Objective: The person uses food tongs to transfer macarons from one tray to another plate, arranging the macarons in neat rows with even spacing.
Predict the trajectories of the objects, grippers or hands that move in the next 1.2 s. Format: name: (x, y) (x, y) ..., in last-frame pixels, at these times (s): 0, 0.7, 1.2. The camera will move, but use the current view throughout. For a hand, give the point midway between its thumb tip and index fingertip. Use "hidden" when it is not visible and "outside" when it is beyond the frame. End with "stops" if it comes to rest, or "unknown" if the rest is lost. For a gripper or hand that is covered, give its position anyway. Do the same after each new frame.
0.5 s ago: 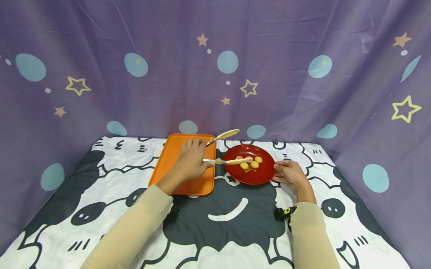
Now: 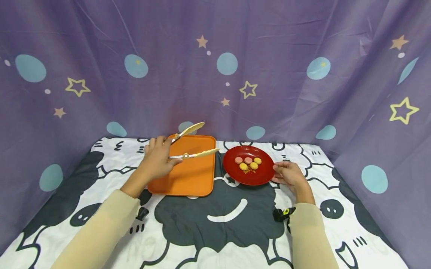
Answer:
metal food tongs with cream tips: (190, 143) (147, 144) (131, 153)
left hand: (174, 150) (131, 153) (116, 165)

